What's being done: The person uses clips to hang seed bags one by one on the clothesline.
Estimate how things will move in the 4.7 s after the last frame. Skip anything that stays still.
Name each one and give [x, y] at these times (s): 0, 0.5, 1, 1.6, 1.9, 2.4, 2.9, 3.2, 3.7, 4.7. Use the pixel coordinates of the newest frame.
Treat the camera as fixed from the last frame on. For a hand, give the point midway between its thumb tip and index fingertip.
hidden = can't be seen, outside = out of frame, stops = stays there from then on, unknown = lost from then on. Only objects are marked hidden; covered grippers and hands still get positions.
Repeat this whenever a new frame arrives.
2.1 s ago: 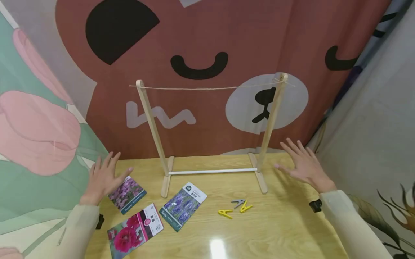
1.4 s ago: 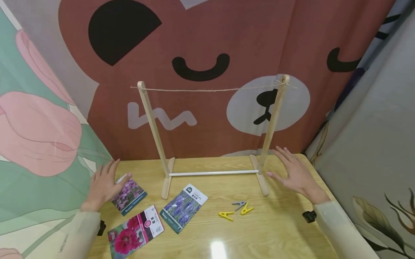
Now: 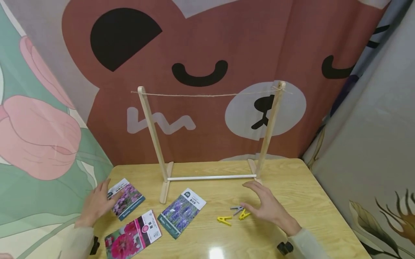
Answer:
pink-purple flower seed packet: [126, 199] [126, 199] [126, 200] [126, 199] [125, 198] [122, 197] [120, 195] [119, 193] [118, 185] [128, 176]
yellow clip: [224, 220] [224, 220] [224, 220] [224, 220] [224, 221] [224, 220] [226, 212] [227, 209] [225, 201] [222, 184]
left hand: [117, 185] [116, 190] [117, 195] [116, 197] [114, 196] [107, 196] [106, 195] [105, 193] [103, 184] [115, 176]
right hand: [243, 195] [232, 210] [230, 221] [228, 224] [228, 224] [228, 223] [230, 215] [229, 211] [229, 201] [224, 183]

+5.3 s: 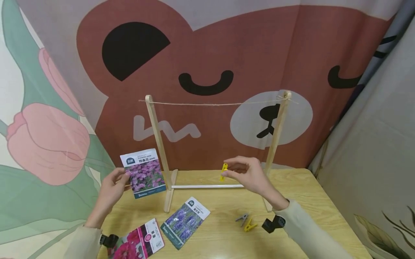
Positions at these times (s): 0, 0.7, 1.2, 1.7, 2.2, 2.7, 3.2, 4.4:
pink-purple flower seed packet: [143, 173] [153, 167] [157, 163] [162, 158] [166, 154] [169, 150] [170, 145] [174, 139]
yellow clip: [224, 171] [218, 156] [213, 149] [210, 141] [207, 135] [205, 128] [198, 123] [190, 110]
left hand: [130, 173] [139, 166] [145, 161] [150, 156] [154, 152] [156, 148] [158, 142] [161, 135]
right hand: [225, 169] [219, 156] [214, 148] [211, 140] [208, 134] [205, 126] [197, 120] [188, 106]

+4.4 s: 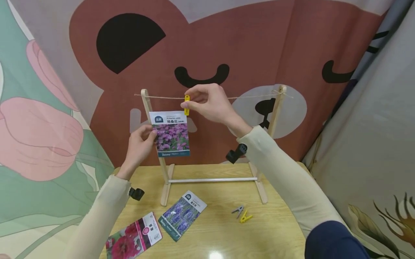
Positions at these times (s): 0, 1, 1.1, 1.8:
yellow clip: [187, 105] [179, 101] [179, 100] [176, 97]
right hand: [184, 101] [176, 95] [176, 94] [173, 90]

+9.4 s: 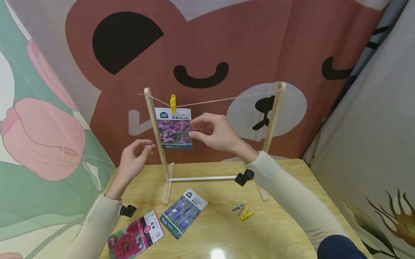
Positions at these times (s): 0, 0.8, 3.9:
left hand: [153, 144] [151, 165] [111, 235]
right hand: [191, 131] [212, 156] [248, 211]

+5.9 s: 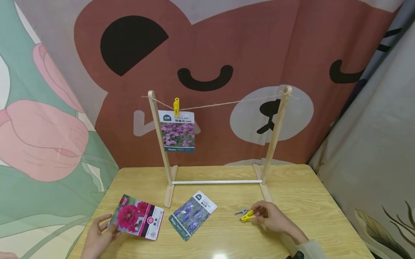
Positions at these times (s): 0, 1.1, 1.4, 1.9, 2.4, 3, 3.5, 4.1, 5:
red flower seed packet: [137, 217] [150, 208] [158, 203] [167, 196] [179, 193] [188, 184] [194, 178] [200, 172] [209, 159]
yellow clip: [248, 216] [244, 208] [245, 204] [247, 199] [250, 195] [250, 191] [250, 184] [248, 177] [242, 160]
left hand: [114, 220] [133, 202] [140, 197] [151, 191] [164, 182] [174, 172] [181, 164] [188, 158] [196, 144]
right hand: [253, 216] [249, 206] [250, 202] [252, 198] [255, 194] [256, 190] [255, 183] [254, 176] [248, 160]

